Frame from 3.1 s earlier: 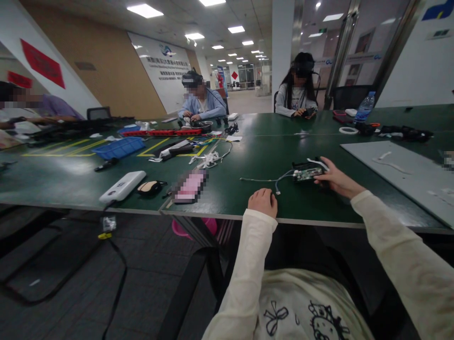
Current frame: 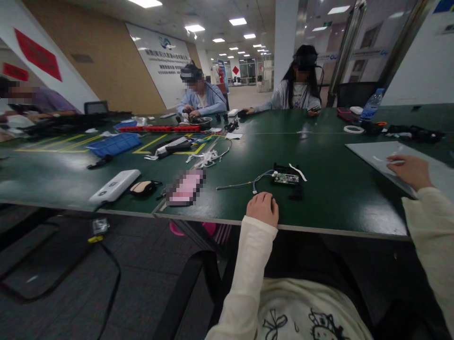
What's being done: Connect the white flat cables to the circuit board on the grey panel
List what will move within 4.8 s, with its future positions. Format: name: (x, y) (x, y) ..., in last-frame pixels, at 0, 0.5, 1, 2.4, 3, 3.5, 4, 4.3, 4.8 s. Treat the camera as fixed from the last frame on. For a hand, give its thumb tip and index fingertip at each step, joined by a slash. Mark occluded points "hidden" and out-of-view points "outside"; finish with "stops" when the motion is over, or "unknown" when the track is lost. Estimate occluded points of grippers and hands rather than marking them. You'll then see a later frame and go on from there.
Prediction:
grey flat panel: (401, 166) (401, 166) (401, 166) (401, 166) (427, 182) (430, 182) (394, 179) (374, 177) (359, 173)
white flat strip: (397, 151) (312, 174) (299, 189) (274, 199) (270, 173) (270, 173) (270, 171) (271, 172) (267, 166)
white flat strip: (387, 161) (306, 194) (295, 204) (283, 199) (275, 174) (276, 174) (275, 173) (276, 173) (273, 167)
left hand: (273, 201)/(274, 199) (303, 210)/(306, 197) (308, 218)/(311, 204) (291, 202)/(295, 193) (288, 181)/(281, 159) (289, 185)/(282, 159) (290, 186)/(284, 160) (291, 187)/(285, 161) (288, 181)/(282, 157)
right hand: (389, 167)/(389, 162) (315, 204)/(314, 196) (304, 217)/(294, 211) (356, 199)/(345, 184) (392, 183)/(400, 181) (388, 184)/(394, 182) unknown

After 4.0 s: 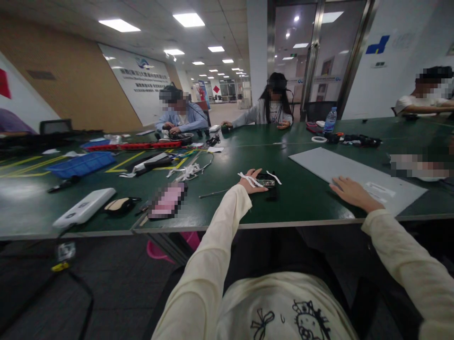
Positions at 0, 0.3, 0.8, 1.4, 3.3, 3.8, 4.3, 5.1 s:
circuit board in black bracket with wires: (266, 182) (266, 182) (264, 177) (266, 162) (274, 185) (275, 185) (272, 185) (269, 187)
grey flat panel: (348, 177) (333, 178) (322, 175) (300, 182) (271, 196) stops
white flat strip: (248, 179) (248, 180) (244, 175) (242, 161) (256, 183) (257, 184) (258, 184) (252, 197)
white flat strip: (253, 180) (253, 181) (250, 175) (250, 162) (262, 184) (263, 184) (263, 185) (252, 200)
left hand: (267, 191)/(261, 169) (268, 192)/(262, 170) (264, 187)/(259, 167) (264, 175)/(259, 155) (275, 195)/(266, 175) (276, 196)/(266, 175) (276, 195)/(267, 172) (264, 198)/(255, 186)

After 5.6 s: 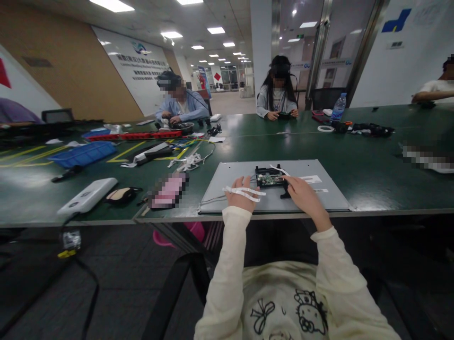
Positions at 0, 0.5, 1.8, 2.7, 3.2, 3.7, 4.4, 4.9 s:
circuit board in black bracket with wires: (271, 179) (270, 180) (273, 180) (282, 181) stops
white flat strip: (248, 190) (253, 195) (252, 192) (275, 167) (275, 171) stops
white flat strip: (244, 195) (250, 198) (249, 195) (271, 169) (272, 172) stops
left hand: (255, 189)/(249, 178) (261, 192)/(254, 183) (259, 190)/(257, 184) (279, 169)/(278, 166) (280, 174)/(280, 174) (279, 174)/(280, 176) (280, 174)/(279, 176) (281, 172)/(279, 171)
right hand: (290, 186)/(282, 177) (291, 187)/(283, 178) (290, 189)/(285, 179) (296, 182)/(290, 172) (291, 183)/(284, 175) (293, 188)/(290, 178) stops

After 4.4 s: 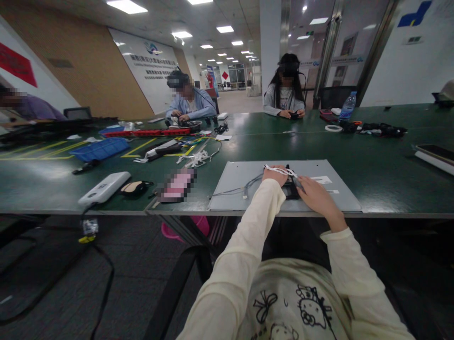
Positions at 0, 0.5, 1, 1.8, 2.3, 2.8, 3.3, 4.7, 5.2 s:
circuit board in black bracket with wires: (287, 182) (287, 182) (278, 176) stops
white flat strip: (284, 171) (284, 170) (290, 175) (291, 184) (298, 188) stops
white flat strip: (278, 171) (278, 170) (282, 177) (267, 194) (278, 202) (286, 207) (283, 206) (251, 179) (251, 179)
left hand: (286, 172)/(285, 174) (286, 170)/(284, 169) (294, 174)/(292, 166) (276, 187)/(281, 175) (286, 195)/(290, 184) (293, 197)/(293, 191) (292, 200)/(293, 192) (247, 186)/(254, 178) (247, 182)/(252, 175)
right hand: (298, 189)/(296, 179) (298, 188)/(296, 178) (305, 174)/(301, 176) (307, 184)/(306, 185) (303, 185)/(306, 190) (303, 188)/(305, 187) (310, 189)/(305, 184) (267, 171)/(259, 167) (256, 188)/(254, 190)

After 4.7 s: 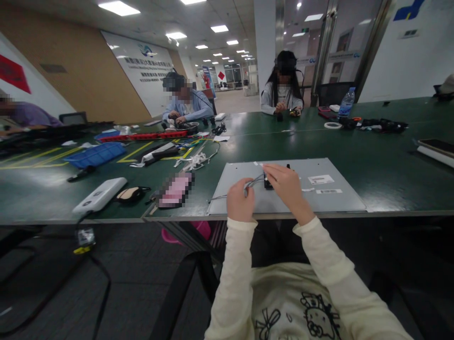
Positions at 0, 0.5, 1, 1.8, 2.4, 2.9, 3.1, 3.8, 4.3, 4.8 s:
circuit board in black bracket with wires: (277, 178) (277, 178) (277, 178) (277, 178) (277, 178) (280, 169) (280, 167) (295, 157) (344, 152) (384, 158)
grey flat panel: (284, 186) (284, 186) (284, 186) (284, 186) (285, 186) (284, 175) (284, 172) (299, 165) (350, 163) (381, 166)
white flat strip: (307, 190) (307, 190) (307, 190) (307, 190) (307, 190) (303, 178) (301, 175) (312, 169) (356, 166) (390, 174)
white flat strip: (252, 181) (251, 181) (250, 181) hidden hidden hidden hidden (269, 158) (317, 148) (351, 149)
left hand: (248, 189)/(255, 181) (247, 185)/(252, 176) (245, 184)/(251, 174) (255, 185)/(256, 178) (257, 185)/(253, 173) (260, 173)/(259, 167) (260, 169)/(258, 160) (245, 161)/(244, 152) (246, 165)/(248, 159) (248, 166)/(250, 161)
right hand: (268, 173)/(259, 169) (257, 190)/(255, 192) (257, 187)/(253, 188) (251, 221)/(254, 194) (268, 217)/(263, 197) (267, 196)/(261, 183) (265, 193)/(260, 182) (275, 174)/(276, 167) (315, 158)/(319, 156) (343, 159)/(351, 156)

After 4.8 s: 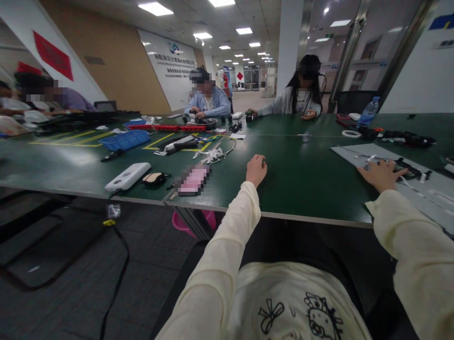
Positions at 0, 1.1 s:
left hand: (263, 163)/(266, 159) (267, 166)/(272, 168)
right hand: (361, 166)/(368, 164) (369, 169)/(381, 169)

